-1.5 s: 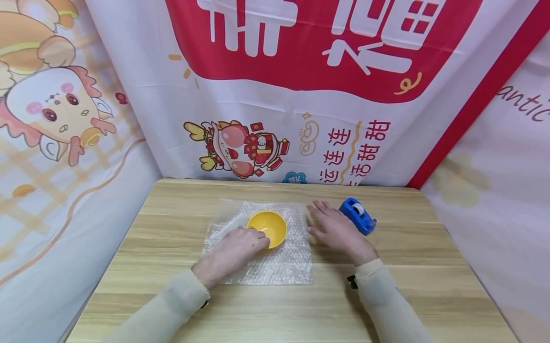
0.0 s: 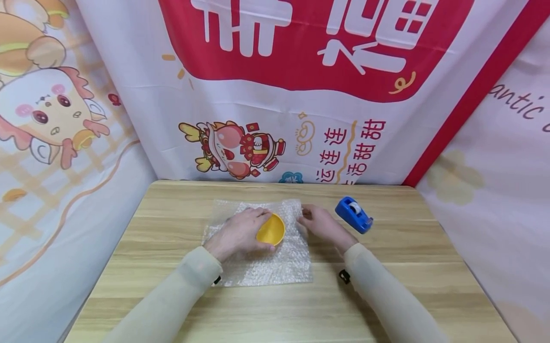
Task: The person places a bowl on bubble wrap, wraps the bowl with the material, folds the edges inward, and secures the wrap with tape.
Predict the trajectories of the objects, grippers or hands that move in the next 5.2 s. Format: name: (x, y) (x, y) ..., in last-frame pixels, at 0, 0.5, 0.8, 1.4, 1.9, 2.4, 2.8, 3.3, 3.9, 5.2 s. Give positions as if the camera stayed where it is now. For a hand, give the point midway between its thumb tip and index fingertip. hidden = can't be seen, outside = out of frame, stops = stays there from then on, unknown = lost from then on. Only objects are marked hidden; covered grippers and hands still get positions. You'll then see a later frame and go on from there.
left hand: (270, 230) (269, 230) (270, 231) (269, 231) (257, 228) (264, 244) (265, 245) (269, 236) stops
right hand: (294, 212) (288, 205) (286, 203) (276, 219) (269, 228) (269, 231) (282, 227) (296, 233) (295, 238) (287, 231)

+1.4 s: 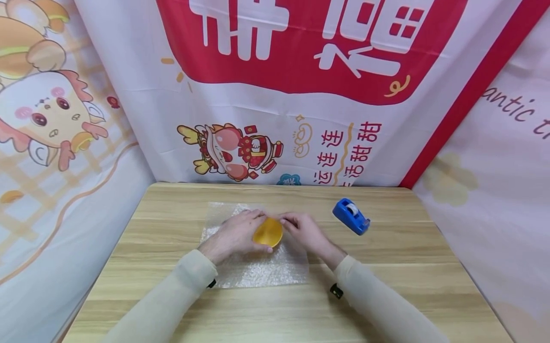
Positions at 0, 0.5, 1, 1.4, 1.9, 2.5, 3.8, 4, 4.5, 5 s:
clear bubble wrap sheet: (257, 249) (256, 251) (253, 251) (253, 249) (255, 245) (256, 244) (248, 239) stops
left hand: (267, 232) (254, 229) (262, 246) (263, 246) (267, 237) (267, 237) (270, 235) (270, 243) (260, 252) (255, 240)
right hand: (274, 220) (266, 230) (267, 232) (280, 228) (294, 234) (293, 239) (284, 232) (279, 226) (273, 226) (275, 228)

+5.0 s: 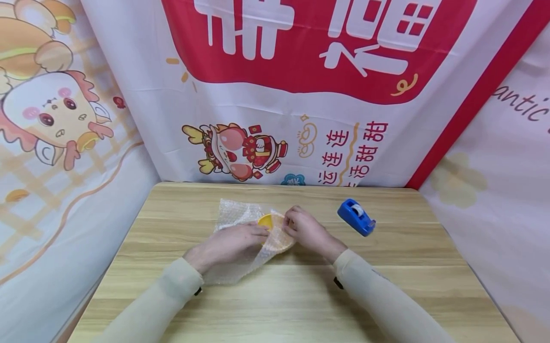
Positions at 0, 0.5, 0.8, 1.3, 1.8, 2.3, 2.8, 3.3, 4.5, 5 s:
clear bubble wrap sheet: (253, 239) (253, 239) (253, 237) (252, 236) (251, 237) (251, 238) (253, 238) (257, 240) (267, 241) (270, 241)
left hand: (259, 241) (270, 251) (268, 253) (255, 252) (218, 248) (212, 256) (220, 254) (230, 256) (261, 223) (266, 234)

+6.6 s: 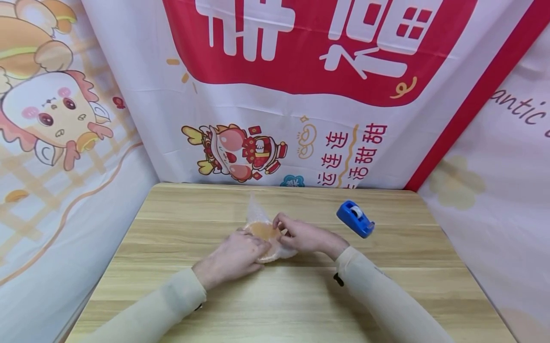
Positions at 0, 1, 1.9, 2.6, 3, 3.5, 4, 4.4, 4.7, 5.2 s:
yellow plastic bowl: (262, 241) (262, 244) (264, 243) (265, 241) (269, 240) (270, 240) (266, 233) stops
left hand: (263, 256) (256, 259) (258, 259) (258, 258) (260, 251) (263, 254) (263, 249) (263, 244) stops
right hand: (271, 233) (273, 200) (268, 209) (265, 240) (266, 243) (273, 233) (323, 205) (368, 217) (374, 225) (373, 228)

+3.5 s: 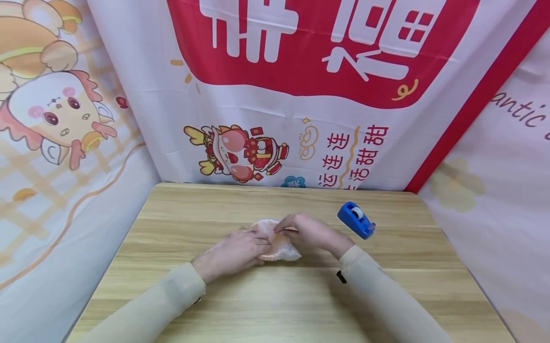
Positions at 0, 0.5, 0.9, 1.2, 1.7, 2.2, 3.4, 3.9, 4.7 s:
yellow plastic bowl: (272, 240) (267, 233) stops
clear bubble wrap sheet: (274, 241) (271, 234) (271, 230) stops
right hand: (274, 233) (324, 206) (369, 217) (375, 226) (373, 229) (371, 225) (374, 229) (371, 234) (367, 234)

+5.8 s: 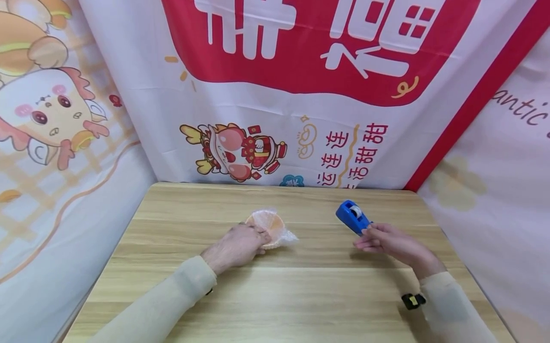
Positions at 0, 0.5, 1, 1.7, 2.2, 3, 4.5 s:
yellow plastic bowl: (266, 230) (275, 241) (276, 242) (276, 243) (277, 244) (276, 242) (274, 246)
clear bubble wrap sheet: (269, 231) (279, 242) (280, 243) (277, 243) (277, 244) (278, 242) (272, 246)
strip of clear tape: (363, 234) (330, 226) (307, 221) (284, 230) (282, 232) (278, 235) (274, 239)
left hand: (264, 245) (272, 260) (273, 254) (272, 230) (276, 235) (266, 241) (265, 231)
right hand: (356, 233) (326, 231) (304, 225) (283, 235) (281, 236) (281, 239) (277, 245)

